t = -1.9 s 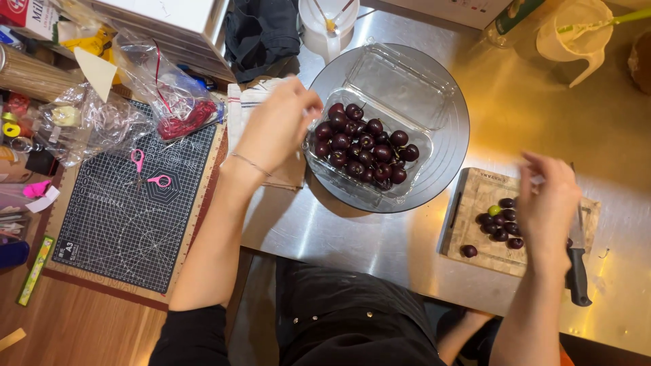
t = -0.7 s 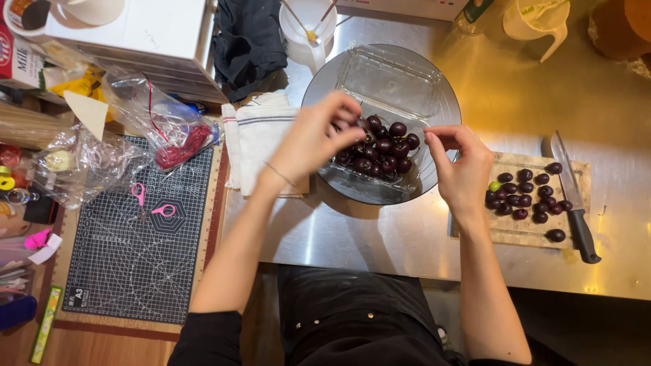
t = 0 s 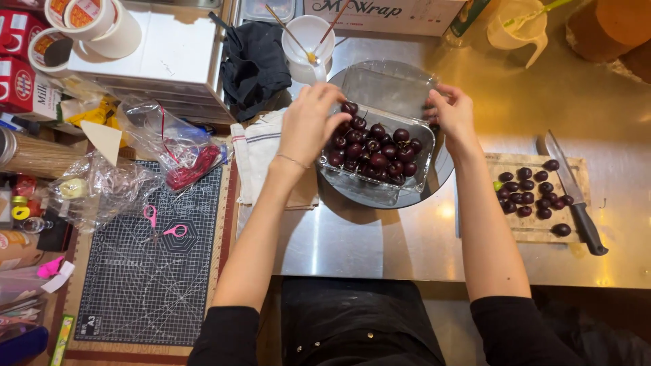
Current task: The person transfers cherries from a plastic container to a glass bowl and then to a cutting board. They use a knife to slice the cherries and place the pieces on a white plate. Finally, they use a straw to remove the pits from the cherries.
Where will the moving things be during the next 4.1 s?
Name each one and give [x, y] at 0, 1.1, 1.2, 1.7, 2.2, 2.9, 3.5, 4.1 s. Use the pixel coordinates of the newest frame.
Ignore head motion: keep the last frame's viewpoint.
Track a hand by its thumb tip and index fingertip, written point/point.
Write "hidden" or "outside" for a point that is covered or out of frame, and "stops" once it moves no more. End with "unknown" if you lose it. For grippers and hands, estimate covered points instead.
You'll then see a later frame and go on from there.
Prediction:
clear plastic cherry container: [378, 137] [383, 138] [386, 138] [379, 148] [374, 157] [501, 109] [430, 72] [430, 72]
left hand: [349, 117]/[342, 103] [351, 143]/[355, 122] [349, 151]/[355, 130] [308, 149]/[314, 148] [327, 171]/[323, 164] [470, 122]/[470, 127] [418, 96]/[409, 94] [552, 214]/[552, 209]
right hand: [432, 89]/[439, 85] [454, 91]/[462, 76] [458, 89]/[465, 71] [442, 164]/[438, 149] [429, 190]/[432, 173] [625, 188]/[632, 173] [595, 208]/[598, 199] [614, 216]/[611, 217]

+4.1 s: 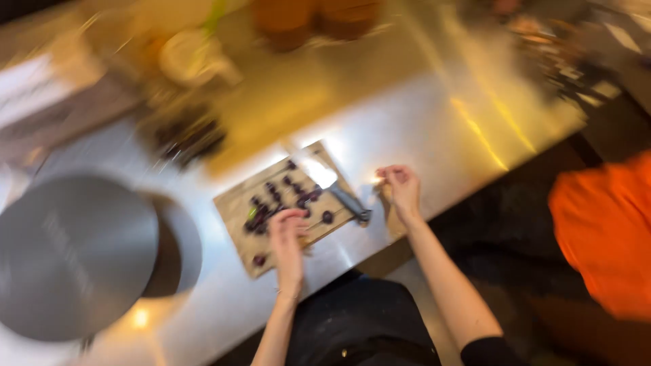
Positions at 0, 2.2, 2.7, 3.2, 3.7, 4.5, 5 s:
wooden cutting board: [285, 206] [285, 206] [285, 206] [285, 206] [285, 206] [287, 183] [262, 208]
small white plate: hidden outside outside outside [351, 48] [296, 79] [296, 79]
right hand: [385, 170]/[385, 172] outside outside outside [382, 38]/[377, 32] [346, 125]/[350, 133] [320, 126]/[319, 112]

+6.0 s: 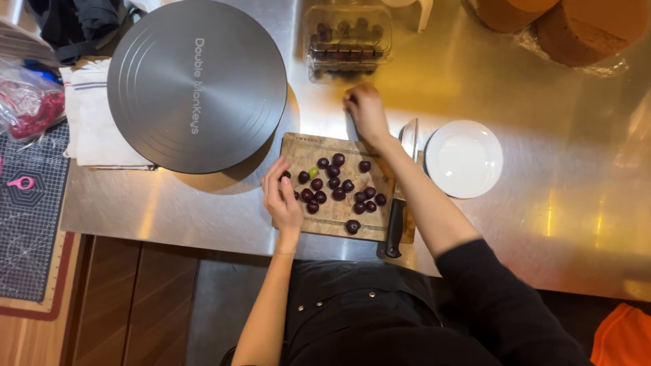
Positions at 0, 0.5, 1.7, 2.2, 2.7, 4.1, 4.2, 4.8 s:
black-handled knife: [401, 191] [401, 191] [460, 145] [397, 138] [406, 137] [397, 143] [396, 142] [429, 146]
dark red cherry: [351, 99] [387, 191] [410, 177] [407, 172] [403, 170] [407, 179] stops
left hand: [286, 179]/[294, 167] [293, 170]/[302, 157] [408, 185]/[401, 156] [411, 181]/[397, 156] [407, 177]/[395, 153] [413, 186]/[397, 162] [413, 185]/[397, 160] [410, 179]/[403, 155]
right hand: [346, 105]/[348, 95] [386, 195]/[401, 182] [455, 209]/[441, 180] [428, 213]/[416, 173] [435, 216]/[419, 175] [430, 224]/[416, 183] [429, 222]/[416, 182] [450, 221]/[432, 179]

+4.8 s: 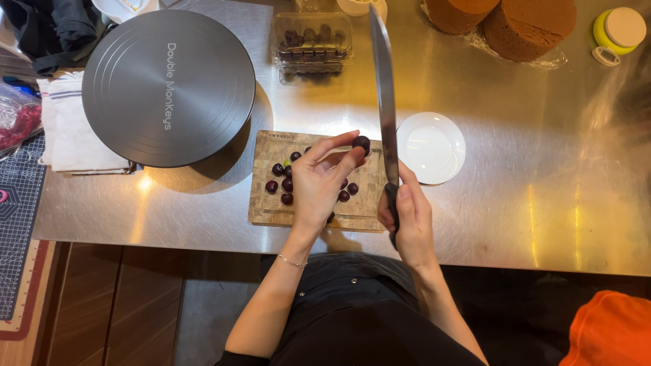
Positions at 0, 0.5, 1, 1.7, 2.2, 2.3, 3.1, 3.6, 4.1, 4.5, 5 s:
black-handled knife: [389, 132] [368, 133] [367, 132] [367, 129] [373, 130] [375, 129] [443, 139] [458, 133] [376, 143] [374, 142] [379, 135]
dark red cherry: [361, 145] [364, 151] [365, 151] [367, 151] [375, 157] [377, 156] [372, 150] [370, 152] [367, 149] [367, 148] [377, 152]
left hand: [365, 151]/[357, 132] [374, 163]/[357, 139] [375, 161]/[361, 142] [374, 163]/[360, 142] [380, 166]/[368, 145] [383, 168]/[371, 146] [370, 156]/[367, 142] [370, 155]/[365, 139] [373, 158]/[361, 138] [375, 158]/[362, 137] [382, 165]/[370, 143]
right hand: [403, 186]/[387, 153] [394, 191]/[377, 159] [394, 188]/[380, 153] [393, 186]/[380, 150] [397, 184]/[385, 149] [400, 183]/[389, 150] [454, 135]/[441, 154] [464, 140]/[438, 155] [395, 186]/[381, 156] [393, 184]/[380, 153] [399, 178]/[386, 151]

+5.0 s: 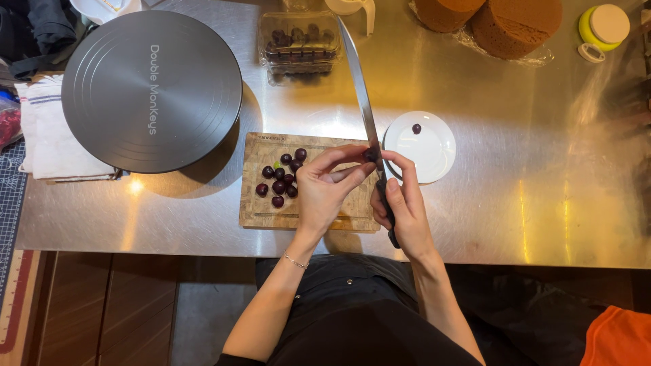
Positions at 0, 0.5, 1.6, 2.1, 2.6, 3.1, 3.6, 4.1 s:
black-handled knife: [372, 137] [374, 137] [419, 133] [446, 133] [379, 137] [380, 137] [389, 137] [386, 140]
dark red cherry: [370, 155] [373, 156] [372, 143] [356, 143] [366, 148] [369, 150] [373, 151] [376, 156]
left hand: [375, 168]/[363, 146] [376, 171]/[365, 148] [373, 152]/[367, 136] [357, 151]/[350, 137] [372, 162]/[355, 136] [375, 163]/[360, 139] [375, 163]/[369, 142] [377, 166]/[373, 146]
right hand: [393, 181]/[379, 153] [393, 183]/[380, 153] [423, 148]/[419, 134] [460, 137]/[438, 158] [397, 185]/[380, 155] [397, 183]/[383, 152] [405, 183]/[384, 152] [407, 183]/[387, 154]

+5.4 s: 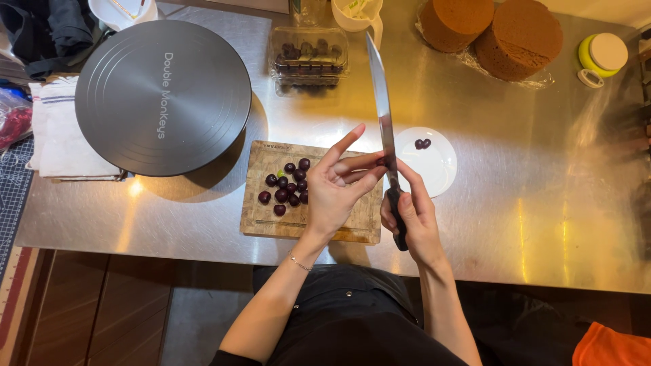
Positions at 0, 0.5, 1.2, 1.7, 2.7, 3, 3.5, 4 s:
black-handled knife: [389, 144] [379, 148] [431, 149] [456, 144] [465, 154] [465, 158] [394, 155] [383, 155]
dark red cherry: [386, 162] [384, 165] [370, 160] [355, 169] [352, 161] stops
curved cherry sliver: hidden [398, 163] [427, 154] [440, 150] stops
dark red cherry: hidden hidden hidden hidden [296, 157] [296, 157] [292, 161] [311, 147]
left hand: [386, 173]/[362, 127] [389, 172]/[376, 146] [373, 170]/[373, 155] [364, 177]/[360, 160] [337, 148]/[326, 133] [333, 146]/[326, 134] [289, 168]/[296, 158] [315, 155]/[312, 144]
right hand: [406, 193]/[392, 158] [395, 187]/[398, 160] [436, 159]/[433, 147] [470, 144]/[445, 164] [461, 169]/[480, 167] [466, 168]/[474, 164] [398, 165]/[406, 153] [385, 173]/[385, 161]

